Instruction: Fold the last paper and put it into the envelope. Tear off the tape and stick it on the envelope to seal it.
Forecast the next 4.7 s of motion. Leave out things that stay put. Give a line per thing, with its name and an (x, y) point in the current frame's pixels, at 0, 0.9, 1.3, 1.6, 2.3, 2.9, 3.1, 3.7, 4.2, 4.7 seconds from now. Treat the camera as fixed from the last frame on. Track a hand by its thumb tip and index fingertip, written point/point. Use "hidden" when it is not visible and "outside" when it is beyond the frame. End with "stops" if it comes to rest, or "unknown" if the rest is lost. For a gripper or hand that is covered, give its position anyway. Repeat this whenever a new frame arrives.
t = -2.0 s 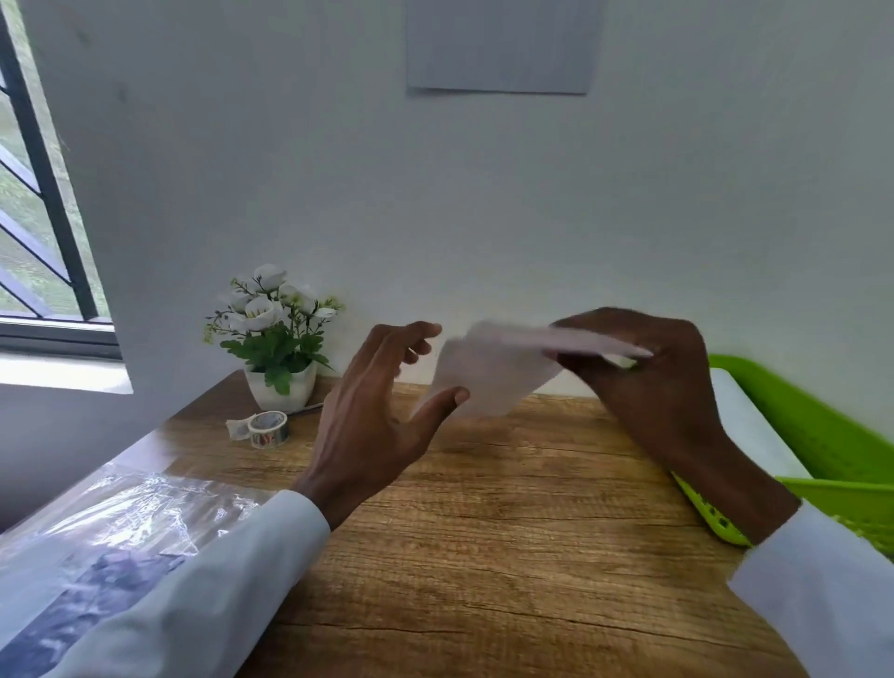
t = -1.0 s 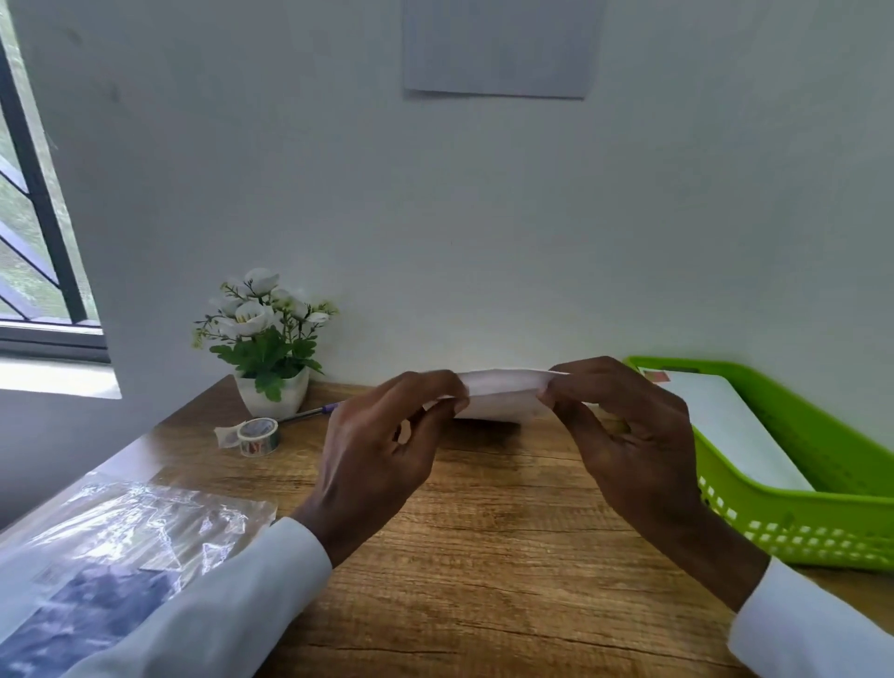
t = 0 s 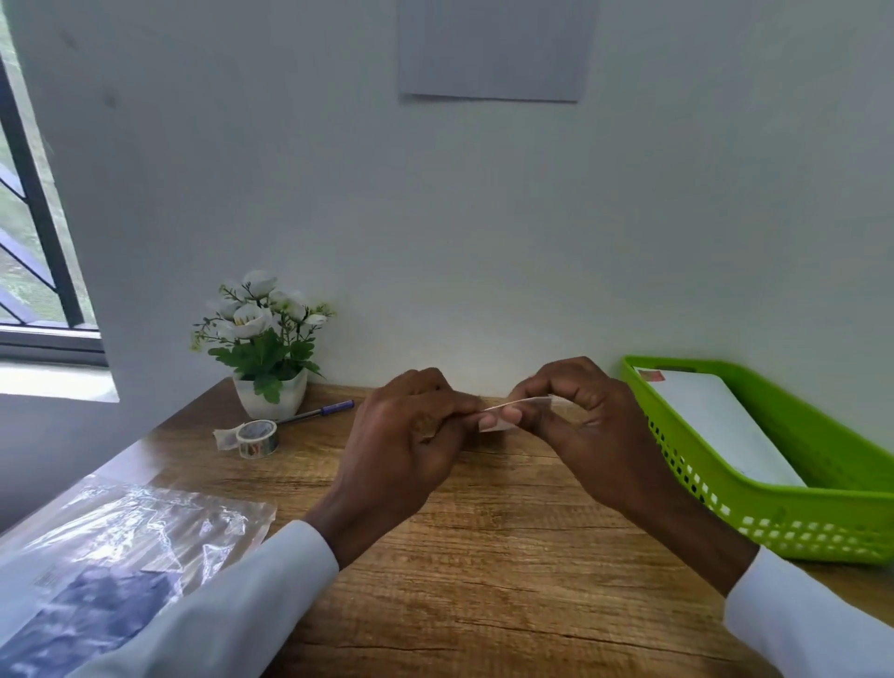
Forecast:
white envelope: (506, 412) (465, 524) (452, 532) (465, 532) (425, 518) stops
roll of patterned tape: (257, 438) (257, 438) (257, 438) (257, 438) (253, 440) (250, 443) (265, 447) (299, 446) (302, 437) (302, 438)
left hand: (481, 412)/(491, 401) (372, 458)/(373, 458) (362, 493)/(355, 491) (360, 536)/(350, 524) (309, 465)/(303, 471) (206, 442)/(229, 427) (222, 441)/(253, 425) (286, 450)/(286, 444) (304, 475)/(306, 453) (293, 463)/(305, 417)
right hand: (499, 411)/(508, 406) (354, 433)/(362, 438) (352, 439)/(360, 444) (355, 452)/(368, 460) (316, 442)/(339, 441) (251, 451)/(253, 434) (271, 448)/(268, 443) (301, 454)/(300, 439) (317, 445)/(316, 437) (309, 449)/(308, 448)

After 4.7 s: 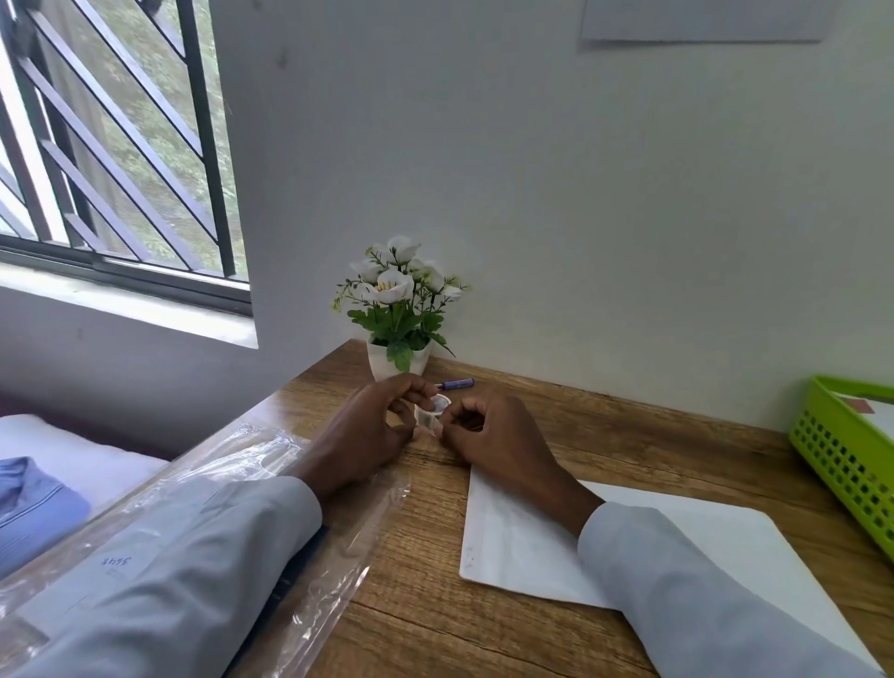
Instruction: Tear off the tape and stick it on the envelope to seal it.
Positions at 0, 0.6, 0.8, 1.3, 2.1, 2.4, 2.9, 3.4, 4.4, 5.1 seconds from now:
roll of patterned tape: (433, 412) (432, 417) (429, 420) (429, 427) (425, 424) (421, 422) (420, 421) (410, 418) (399, 411) (404, 412)
small piece of patterned tape: hidden hidden hidden hidden hidden hidden (437, 435) (430, 433) (529, 393) (746, 480)
left hand: (421, 436)/(437, 391) (427, 432)/(438, 413) (429, 420)/(436, 414) (431, 421)/(433, 418) (421, 420)/(425, 416) (415, 418)/(421, 415) (438, 433)/(423, 421) (414, 431)/(410, 411) (433, 418)/(416, 389) (756, 486)/(729, 485)
right hand: (439, 424)/(437, 423) (462, 412)/(457, 412) (456, 414)/(456, 409) (435, 422)/(428, 405) (439, 426)/(437, 413) (439, 427)/(437, 417) (439, 430)/(438, 421) (441, 434)/(438, 429) (535, 395)/(531, 380) (753, 493)/(750, 456)

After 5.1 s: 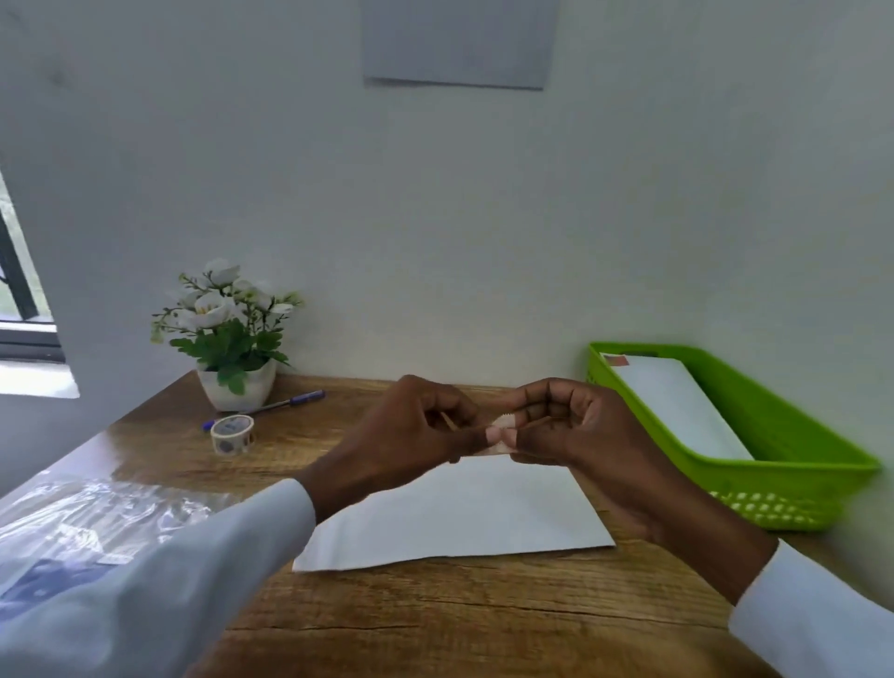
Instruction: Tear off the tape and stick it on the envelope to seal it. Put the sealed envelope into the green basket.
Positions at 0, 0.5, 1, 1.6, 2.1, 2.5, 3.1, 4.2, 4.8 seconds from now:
white envelope: (454, 513) (454, 513) (454, 513) (454, 513) (454, 513) (454, 513) (454, 513) (427, 505) (497, 433)
small piece of patterned tape: (500, 431) (541, 443) (545, 466) (538, 469) (533, 469) (524, 469) hidden (521, 456) (542, 307)
left hand: (502, 433)/(491, 437) (530, 475)/(516, 437) (526, 508)/(516, 448) (526, 509)/(526, 454) (526, 510)/(529, 459) (527, 506)/(527, 458) (535, 498)/(526, 449) (502, 454)/(488, 459) (514, 319)/(514, 341)
right hand: (505, 439)/(505, 411) (547, 439)/(558, 417) (544, 466)/(566, 436) (531, 466)/(558, 429) (529, 468)/(556, 427) (517, 465)/(551, 426) (529, 478)/(561, 451) (545, 426)/(562, 460) (563, 387)/(564, 365)

